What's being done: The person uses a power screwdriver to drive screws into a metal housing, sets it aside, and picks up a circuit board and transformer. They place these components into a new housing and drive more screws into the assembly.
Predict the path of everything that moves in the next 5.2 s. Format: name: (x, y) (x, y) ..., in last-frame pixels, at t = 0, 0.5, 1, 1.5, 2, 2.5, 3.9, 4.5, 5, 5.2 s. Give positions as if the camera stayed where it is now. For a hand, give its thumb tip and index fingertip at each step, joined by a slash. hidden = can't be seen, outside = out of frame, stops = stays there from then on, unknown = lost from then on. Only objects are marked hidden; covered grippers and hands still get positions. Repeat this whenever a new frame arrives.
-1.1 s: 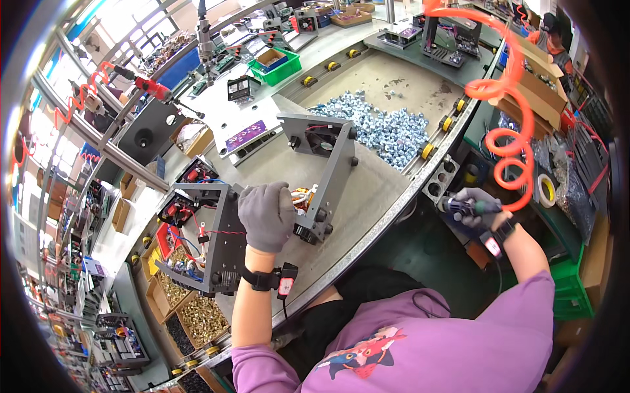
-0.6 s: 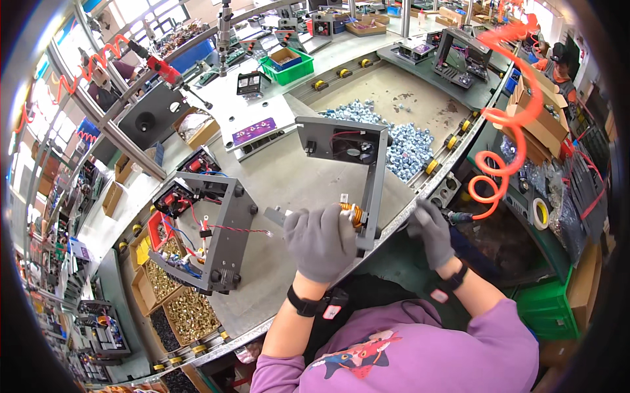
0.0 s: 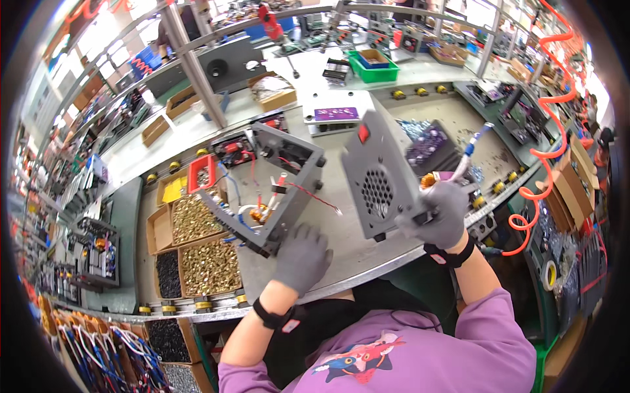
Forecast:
gray metal housing with fan vent: (268, 192) (264, 194) (272, 212) (295, 234) (282, 240) (285, 231) (329, 229) (303, 212) stops
circuit board module with red transformer: (232, 150) (232, 150) (232, 150) (232, 150) (232, 150) (174, 175) (310, 244) (281, 227) (268, 227) (267, 239)
circuit board module with red transformer: (273, 124) (273, 124) (273, 124) (273, 124) (273, 124) (273, 124) (273, 124) (270, 128) (267, 113) (224, 100)
left hand: (326, 251)/(321, 238) (246, 213)/(242, 217) (262, 287)/(254, 277) (270, 267)/(273, 268) (272, 267)/(278, 271) (195, 238)/(199, 206) (308, 268)/(303, 230) (299, 253)/(284, 233) (299, 247)/(283, 224) (221, 197)/(247, 180)
right hand: (402, 214)/(424, 202) (367, 243)/(369, 222) (342, 178)/(317, 171) (304, 223)/(300, 194) (236, 190)/(224, 189) (124, 44)/(134, 70) (338, 261)/(328, 240) (285, 120)/(268, 124) (254, 63)/(257, 63) outside/(227, 18)

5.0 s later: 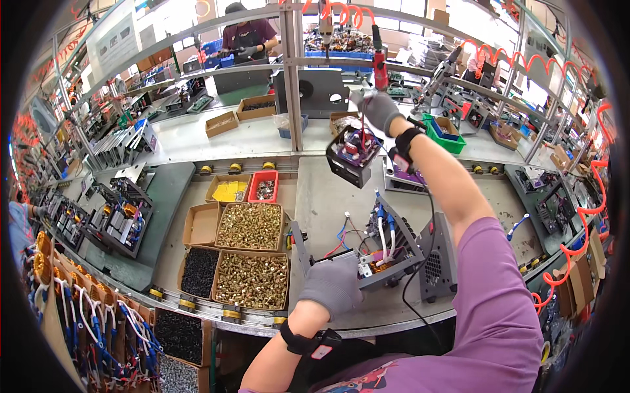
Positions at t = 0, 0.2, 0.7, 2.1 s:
circuit board module with red transformer: (354, 154) (358, 140) (425, 224) hidden
left hand: (362, 286)/(353, 262) (325, 225)/(342, 215) (412, 245)/(409, 215) (363, 283)/(361, 241)
right hand: (359, 105)/(360, 105) (381, 33)/(388, 69) (474, 221)/(462, 209) (443, 245)/(453, 221)

